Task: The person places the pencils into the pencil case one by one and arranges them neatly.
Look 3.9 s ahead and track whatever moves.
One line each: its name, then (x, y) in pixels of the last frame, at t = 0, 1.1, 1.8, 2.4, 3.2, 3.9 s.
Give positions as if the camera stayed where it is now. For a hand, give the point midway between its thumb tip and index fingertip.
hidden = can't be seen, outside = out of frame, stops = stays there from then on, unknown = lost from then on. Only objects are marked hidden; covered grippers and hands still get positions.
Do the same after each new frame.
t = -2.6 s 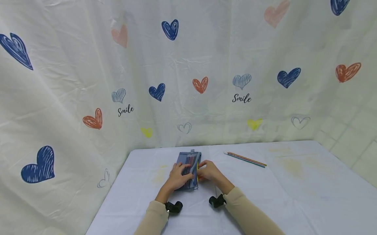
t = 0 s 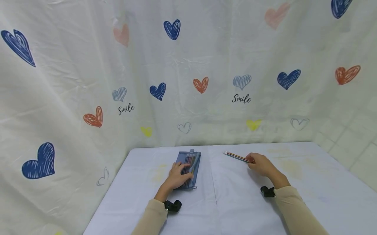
teal pencil: (243, 160) (241, 163) (241, 165) (239, 161) (226, 165) (217, 169)
right hand: (253, 164) (255, 169) (252, 169) (247, 165) (234, 169) (226, 174)

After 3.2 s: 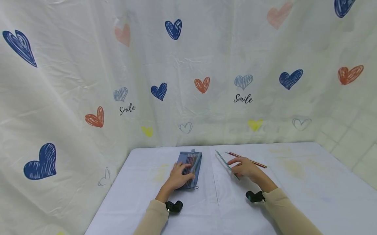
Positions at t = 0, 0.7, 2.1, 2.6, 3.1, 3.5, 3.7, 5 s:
teal pencil: (227, 165) (219, 170) (204, 171) (199, 172) (197, 171) hidden hidden hidden
right hand: (236, 169) (227, 174) (209, 171) (204, 170) (201, 171) (205, 170) (211, 168) (255, 161)

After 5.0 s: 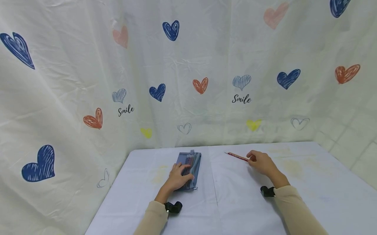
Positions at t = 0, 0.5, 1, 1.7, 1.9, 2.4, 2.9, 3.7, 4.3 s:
red pencil: (246, 159) (245, 159) (244, 163) (243, 165) (242, 165) (240, 164) (238, 162) (229, 162) (224, 166)
right hand: (254, 161) (256, 162) (256, 167) (254, 170) (253, 170) (249, 169) (246, 167) (237, 167) (232, 171)

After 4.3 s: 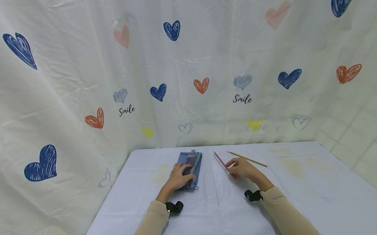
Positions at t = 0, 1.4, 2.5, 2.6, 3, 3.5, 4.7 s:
red pencil: (225, 166) (209, 172) (199, 172) (198, 172) (196, 172) hidden hidden
right hand: (233, 171) (215, 175) (202, 172) (202, 172) (202, 174) (203, 173) (243, 158)

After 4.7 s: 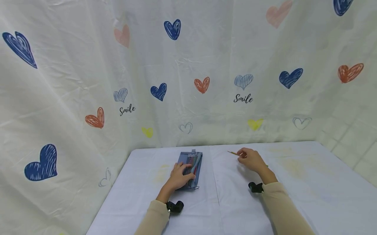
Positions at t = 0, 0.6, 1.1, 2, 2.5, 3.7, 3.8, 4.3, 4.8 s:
yellow pencil: (248, 159) (248, 159) (248, 159) (248, 161) (247, 161) (239, 159) (238, 159) (232, 161) (223, 167)
right hand: (243, 158) (258, 159) (262, 162) (262, 166) (260, 166) (247, 163) (246, 163) (239, 165) (230, 169)

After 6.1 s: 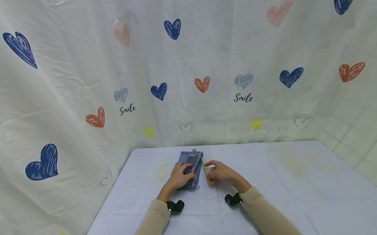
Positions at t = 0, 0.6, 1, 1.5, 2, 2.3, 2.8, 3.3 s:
yellow pencil: (206, 171) (201, 173) (199, 173) (197, 172) hidden hidden hidden hidden
right hand: (211, 172) (206, 171) (204, 171) (202, 170) (202, 170) (202, 170) (203, 171) (209, 169)

